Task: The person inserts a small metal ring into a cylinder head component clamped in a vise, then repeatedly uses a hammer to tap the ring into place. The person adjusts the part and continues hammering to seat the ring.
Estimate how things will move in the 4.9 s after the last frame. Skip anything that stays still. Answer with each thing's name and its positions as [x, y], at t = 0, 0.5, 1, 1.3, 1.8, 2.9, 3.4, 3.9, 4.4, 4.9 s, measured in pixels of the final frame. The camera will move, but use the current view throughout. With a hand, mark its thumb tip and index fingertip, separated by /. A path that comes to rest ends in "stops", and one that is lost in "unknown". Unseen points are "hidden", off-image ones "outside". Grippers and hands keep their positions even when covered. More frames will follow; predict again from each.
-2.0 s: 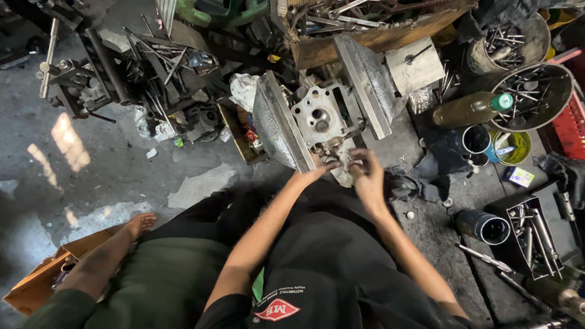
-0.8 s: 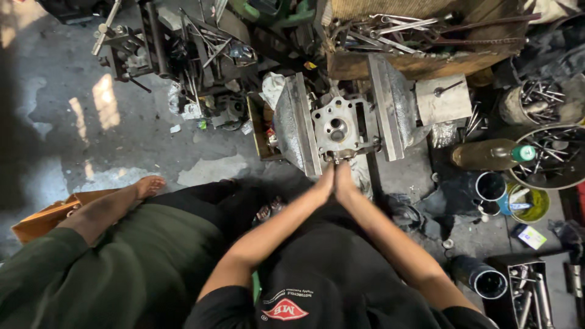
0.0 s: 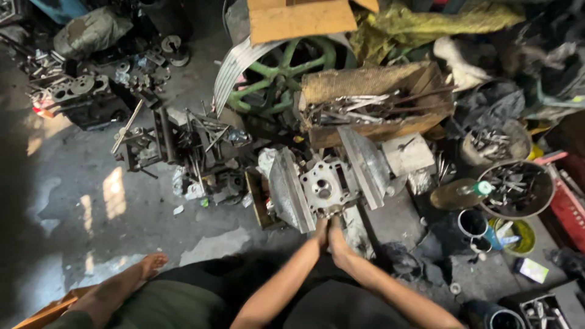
thin metal rod tool: [328, 222] [331, 218] [337, 214] [330, 216] [333, 213] [336, 210] [333, 213] [333, 214] [329, 219] [328, 219]
left hand: [332, 210]/[342, 213] [328, 213]/[339, 216] [328, 205]/[340, 207] [331, 206]/[345, 216] [330, 204]/[342, 206] [313, 207]/[325, 210] [329, 203]/[343, 209] [336, 223]/[347, 218] [330, 206]/[348, 211] [325, 211]/[345, 217]
right hand: [336, 209]/[323, 210] [337, 206]/[323, 209] [339, 195]/[328, 196] [339, 202]/[327, 204] [338, 198]/[325, 199] [340, 193]/[328, 193] [342, 202]/[324, 200] [340, 205]/[331, 204] [338, 209]/[330, 207] [339, 212]/[328, 210]

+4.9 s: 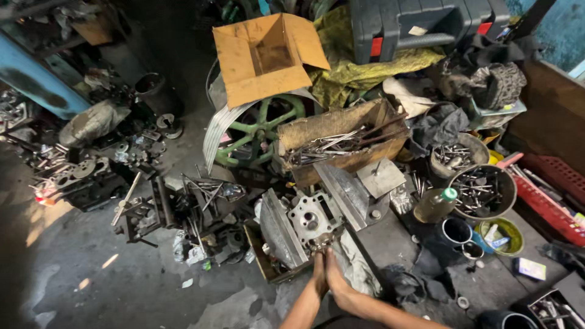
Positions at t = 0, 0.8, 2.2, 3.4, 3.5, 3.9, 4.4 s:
right hand: [332, 244]/[324, 245] [335, 242]/[329, 242] [329, 243]/[320, 242] [332, 237]/[321, 236] [329, 238]/[320, 238] [329, 235]/[320, 235] [330, 233]/[318, 233]

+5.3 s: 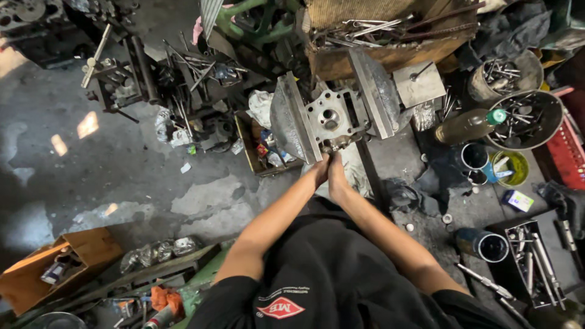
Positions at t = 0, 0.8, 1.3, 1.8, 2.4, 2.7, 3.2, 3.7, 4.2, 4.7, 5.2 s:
left hand: [331, 147]/[340, 152] [332, 142]/[342, 148] [331, 145]/[344, 154] [332, 144]/[342, 148] [332, 146]/[341, 149] [332, 138]/[341, 144] [282, 166]/[296, 163] [278, 203]/[289, 204] [277, 234]/[282, 224] [281, 267]/[279, 264] [325, 262]/[314, 263]
right hand: [340, 136]/[326, 135] [341, 133]/[328, 131] [339, 137]/[328, 134] [338, 133]/[325, 133] [334, 124]/[328, 135] [340, 134]/[325, 133] [329, 168]/[323, 167] [331, 174]/[327, 181] [314, 246]/[319, 236] [334, 258]/[337, 254] [347, 248]/[347, 244]

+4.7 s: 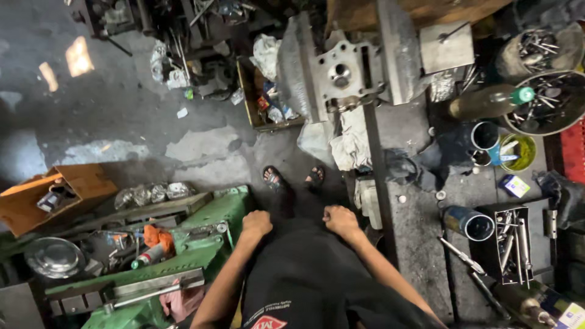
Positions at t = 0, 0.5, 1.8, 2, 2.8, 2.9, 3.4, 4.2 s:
thin metal rod tool: [335, 123] [335, 123] [340, 123] [341, 122] [342, 123] [344, 123] [337, 113] [338, 105]
left hand: [268, 221]/[267, 218] [312, 222]/[301, 221] [317, 180]/[310, 162] [322, 175]/[319, 161] [327, 153]/[329, 148] [327, 147]/[328, 142] [338, 89]/[355, 89] [335, 96]/[349, 102]
right hand: [322, 218]/[325, 215] [335, 211]/[336, 207] [333, 130]/[331, 129] [336, 133]/[333, 132] [340, 133]/[338, 125] [346, 126]/[348, 109] [348, 100]/[329, 102] [338, 85]/[324, 90]

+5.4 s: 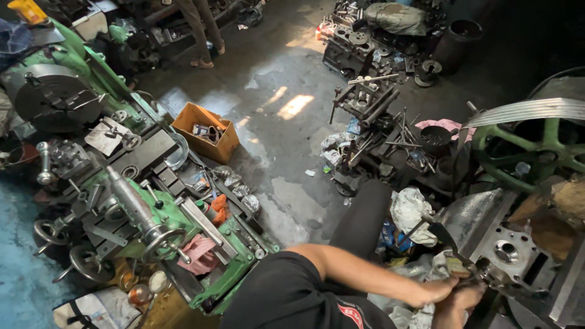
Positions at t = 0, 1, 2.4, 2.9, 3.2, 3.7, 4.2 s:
thin metal rod tool: [466, 281] [459, 280] [446, 293] [445, 293] [448, 294] hidden hidden
left hand: [467, 273]/[471, 281] [467, 278]/[470, 287] [447, 284]/[445, 293] [447, 288]/[444, 300] [457, 285]/[456, 293] [395, 248]/[405, 245] [327, 233]/[329, 227]
right hand: [475, 277]/[467, 263] [464, 267]/[449, 259] [476, 291]/[463, 278] [473, 290]/[455, 273] [467, 289]/[450, 276] [434, 259]/[430, 255] [290, 252]/[284, 252]

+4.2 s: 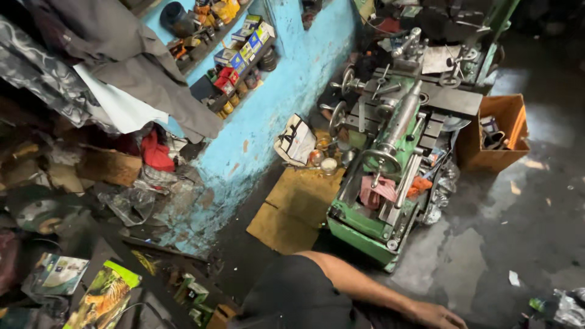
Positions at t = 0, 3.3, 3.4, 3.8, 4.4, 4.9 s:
right hand: [424, 291]/[419, 282] [404, 305]/[416, 302] outside outside outside outside

